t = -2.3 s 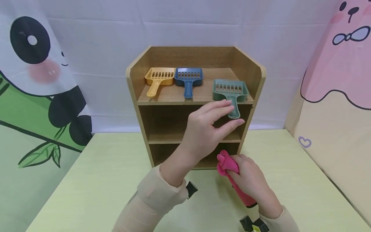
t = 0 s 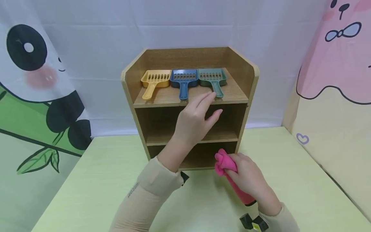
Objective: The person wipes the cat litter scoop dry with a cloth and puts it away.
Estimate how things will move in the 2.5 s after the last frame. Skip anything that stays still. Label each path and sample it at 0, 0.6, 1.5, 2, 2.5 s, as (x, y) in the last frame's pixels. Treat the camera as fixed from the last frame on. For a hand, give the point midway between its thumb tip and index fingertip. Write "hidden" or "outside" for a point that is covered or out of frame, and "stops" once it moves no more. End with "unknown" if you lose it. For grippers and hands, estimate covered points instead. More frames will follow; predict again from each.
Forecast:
pink cloth with black trim: (231, 177) (233, 186) (234, 191) (245, 190) (241, 185)
left hand: (213, 103) (180, 153) (160, 170) (146, 172) (137, 172)
right hand: (219, 165) (218, 165) (231, 178) unknown

